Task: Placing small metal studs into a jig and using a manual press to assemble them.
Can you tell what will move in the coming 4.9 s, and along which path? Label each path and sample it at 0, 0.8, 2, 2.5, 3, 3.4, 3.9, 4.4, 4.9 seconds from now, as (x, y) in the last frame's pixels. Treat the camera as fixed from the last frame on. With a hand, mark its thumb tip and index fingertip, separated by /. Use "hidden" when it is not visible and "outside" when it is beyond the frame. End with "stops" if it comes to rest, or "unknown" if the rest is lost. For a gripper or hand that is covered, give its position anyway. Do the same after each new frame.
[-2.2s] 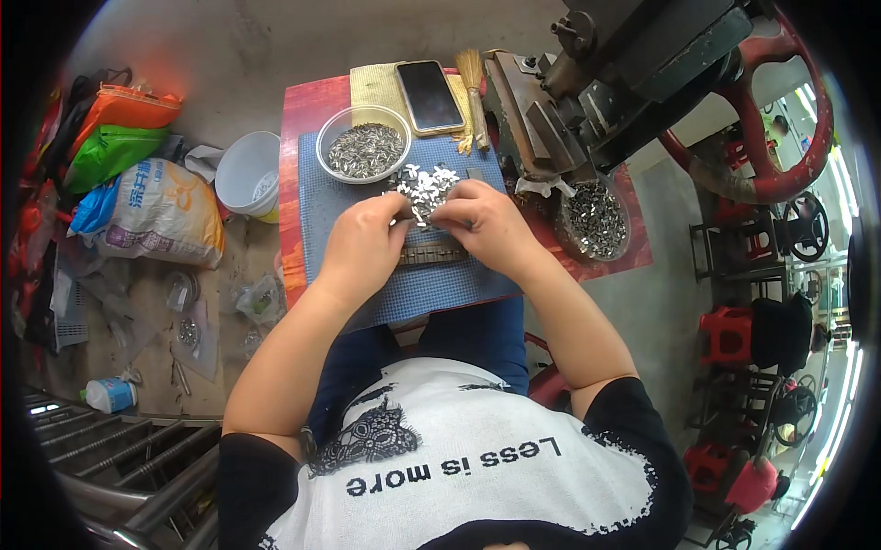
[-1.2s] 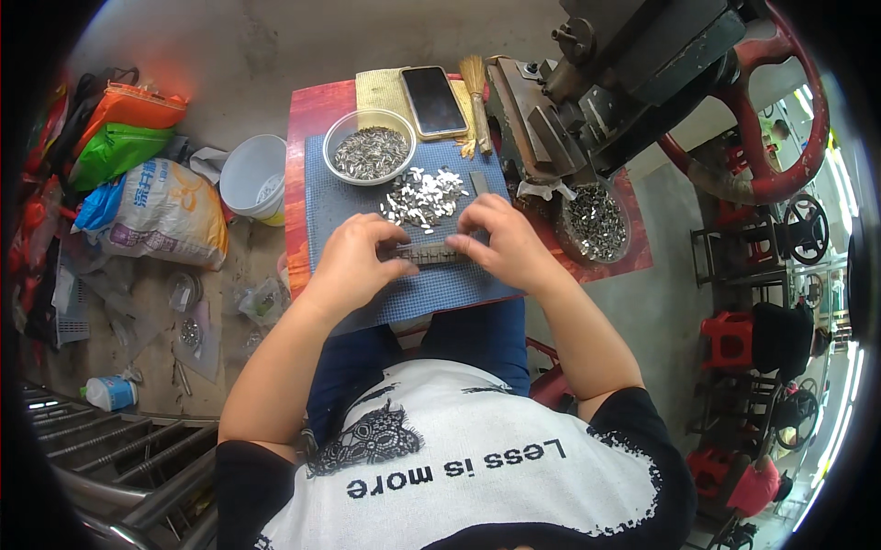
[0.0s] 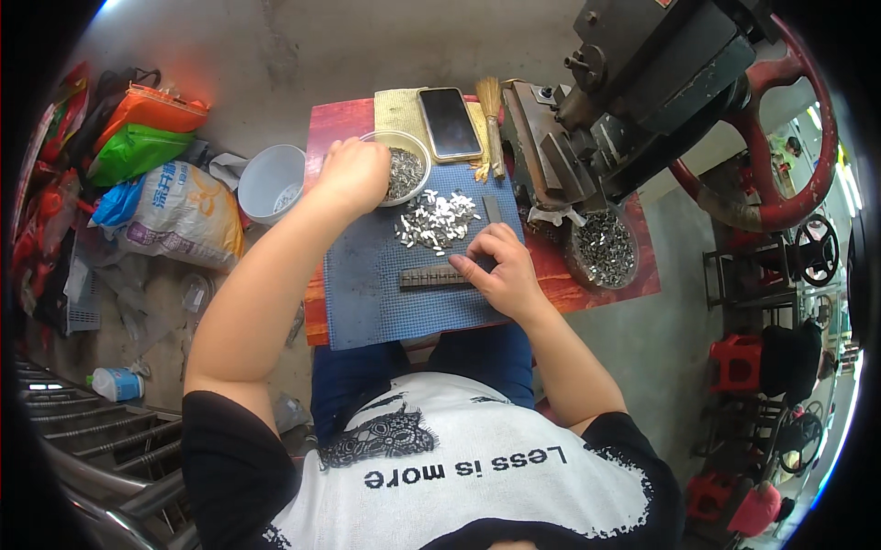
left hand: (381, 186)/(376, 168) (399, 180)/(401, 168) (396, 169)/(400, 154) (396, 176)/(401, 165) (381, 175)/(392, 163) (395, 172)/(396, 164) (388, 168)/(393, 154) (388, 160)/(386, 152) (386, 162)/(377, 157)
right hand: (451, 263)/(474, 262) (394, 167)/(407, 168) (385, 157)/(402, 165) (404, 134)/(414, 144) (414, 143)/(425, 149) (404, 156)/(415, 156) (384, 154)/(400, 157) (379, 150)/(385, 150) (380, 146)/(389, 150)

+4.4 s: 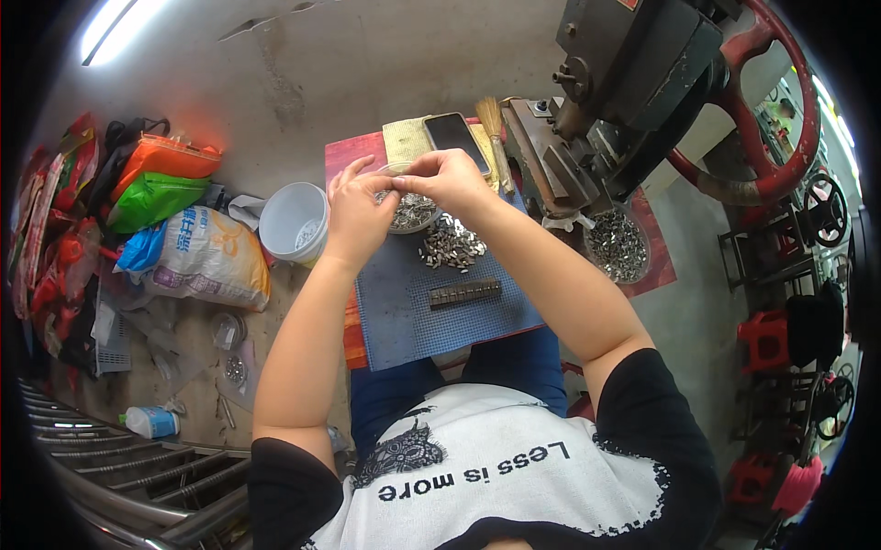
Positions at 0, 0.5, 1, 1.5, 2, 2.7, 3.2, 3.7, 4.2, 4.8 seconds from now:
slotted metal jig bar: (465, 294) (465, 294) (465, 294) (465, 294) (438, 295) (447, 296) (455, 293) stops
left hand: (404, 190)/(401, 183) (403, 192)/(393, 188) (405, 190)/(398, 183) (421, 278)/(405, 259) (440, 299)/(424, 288) stops
right hand: (395, 182)/(399, 180) (395, 178)/(404, 180) (398, 176)/(408, 182) (431, 269)/(441, 264) (431, 287)/(437, 274) (444, 288)/(447, 277) (461, 286)/(465, 275) (475, 283)/(479, 269) (495, 277)/(497, 268) (479, 283)/(478, 274)

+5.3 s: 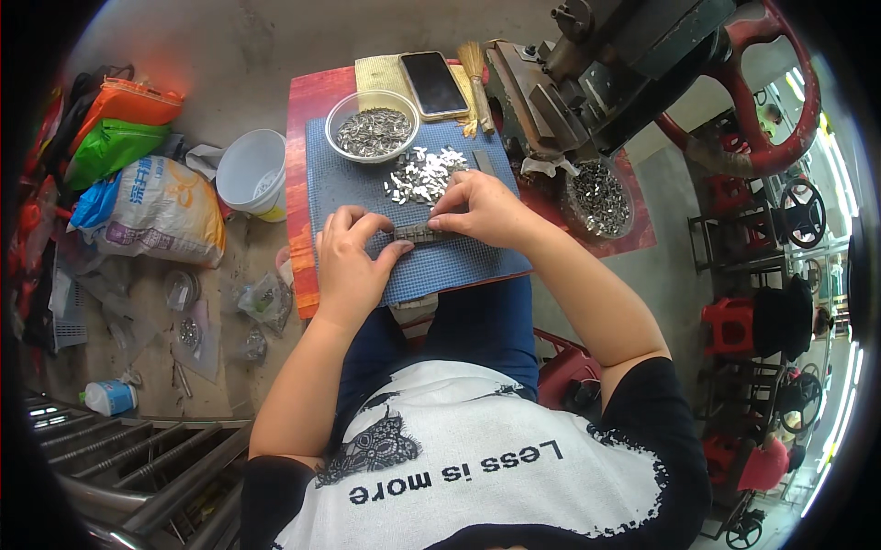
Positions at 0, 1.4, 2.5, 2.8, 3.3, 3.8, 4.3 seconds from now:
slotted metal jig bar: (424, 234) (423, 236) (565, 104) (561, 107) (560, 112) (575, 102) (575, 102)
flat gray metal cover strip: (483, 164) (419, 229) (564, 100) (559, 104) (558, 111) (559, 115) hidden
left hand: (405, 246)/(386, 232) (391, 234)/(386, 230) (565, 166)/(519, 68) (566, 157)/(523, 66) (563, 158)/(524, 66) (573, 161)/(524, 61) (559, 129)/(506, 38)
right hand: (434, 224)/(435, 216) (447, 239)/(441, 220) (565, 121)/(576, 115) (572, 116)/(575, 113) (571, 111)/(564, 119) (736, 145)/(769, 178) (785, 116)/(797, 120)

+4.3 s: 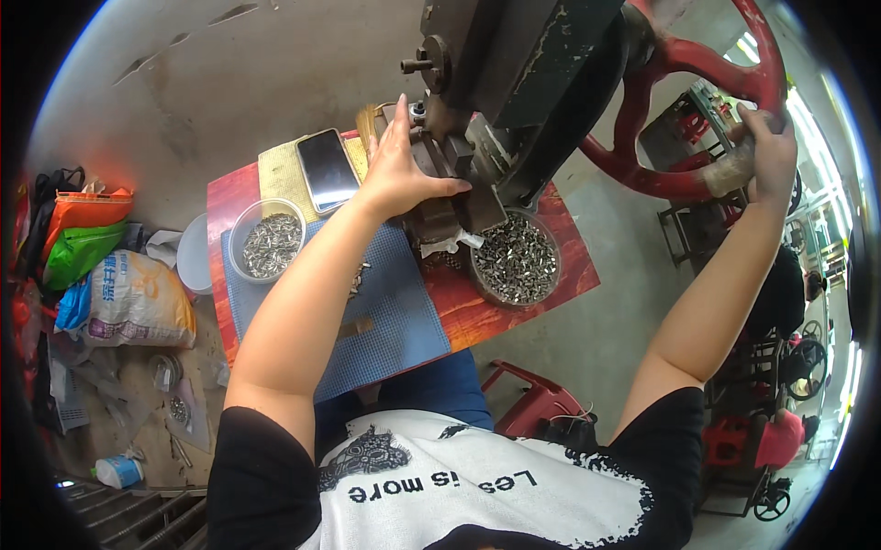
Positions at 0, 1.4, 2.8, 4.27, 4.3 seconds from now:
slotted metal jig bar: (446, 169) (452, 192) (462, 283) (332, 338) (334, 337)
flat gray metal cover strip: hidden (454, 187) (379, 263) stops
left hand: (463, 191)/(395, 99) (473, 234)/(399, 137) (328, 274)/(318, 255) (337, 348)/(321, 330) (338, 348)/(321, 329)
right hand: (739, 106)/(756, 105) (484, 189)/(485, 174) (459, 293)/(453, 279) (343, 294)/(342, 287) (343, 288)/(343, 280)

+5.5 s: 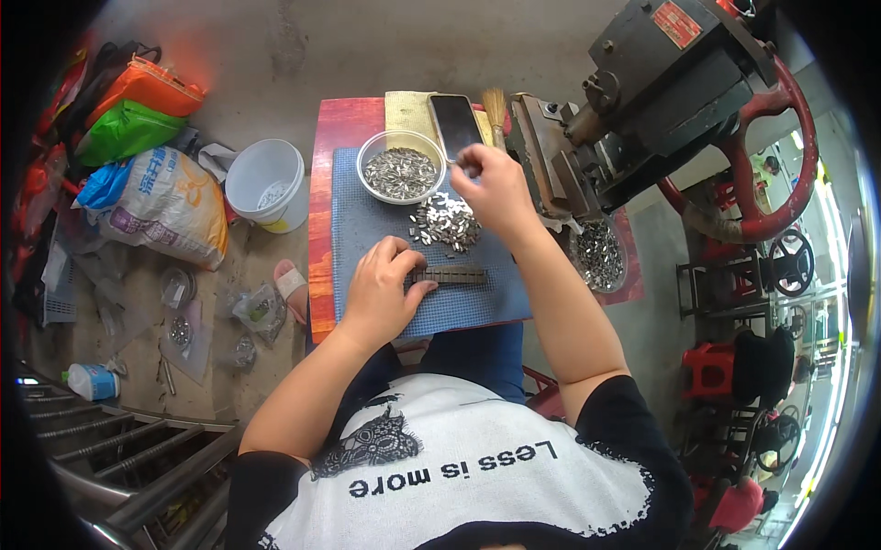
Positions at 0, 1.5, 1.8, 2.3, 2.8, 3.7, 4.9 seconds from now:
left hand: (429, 286)/(419, 267) (428, 242)/(423, 235) (407, 265)/(401, 259) (409, 278)/(406, 269) (458, 252)/(463, 249) (423, 274)/(420, 267) (451, 239)/(448, 229)
right hand: (448, 172)/(458, 166) (476, 249)/(481, 244) (485, 254)/(488, 247) (483, 276)/(484, 267) (496, 248)/(495, 238) (469, 262)/(468, 254) (480, 238)/(483, 229)

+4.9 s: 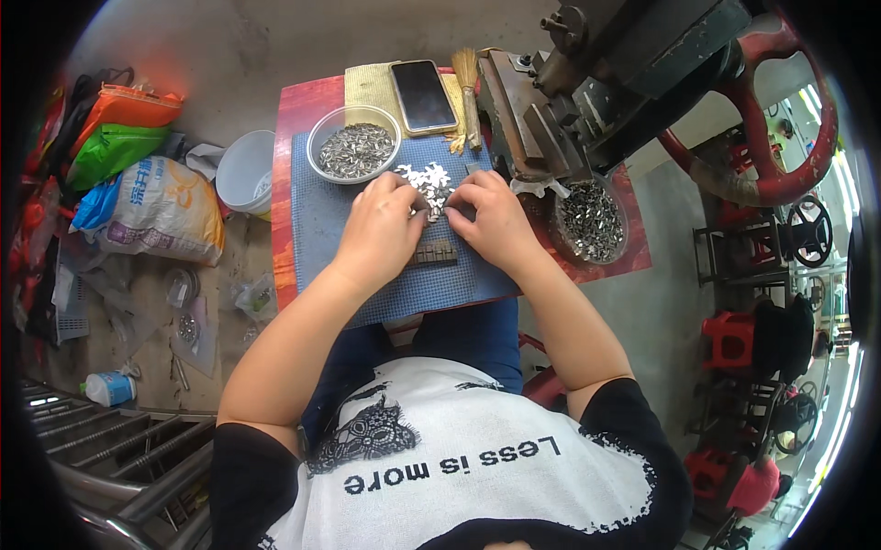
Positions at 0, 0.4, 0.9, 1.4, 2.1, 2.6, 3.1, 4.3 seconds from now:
slotted metal jig bar: (431, 253) (416, 254) stops
left hand: (419, 215)/(414, 205) (394, 253)/(390, 242) (395, 248)/(397, 235) (407, 221)/(402, 214) (394, 237)/(390, 228) (383, 230)/(388, 221) (401, 241)/(398, 232) (322, 162)/(323, 150)
right hand: (454, 210)/(457, 201) (438, 258)/(437, 246) (429, 224)/(435, 215) (442, 220)/(443, 208) (432, 257)/(431, 247) (419, 220)/(421, 210) (429, 231)/(430, 222) (446, 246)/(465, 245)

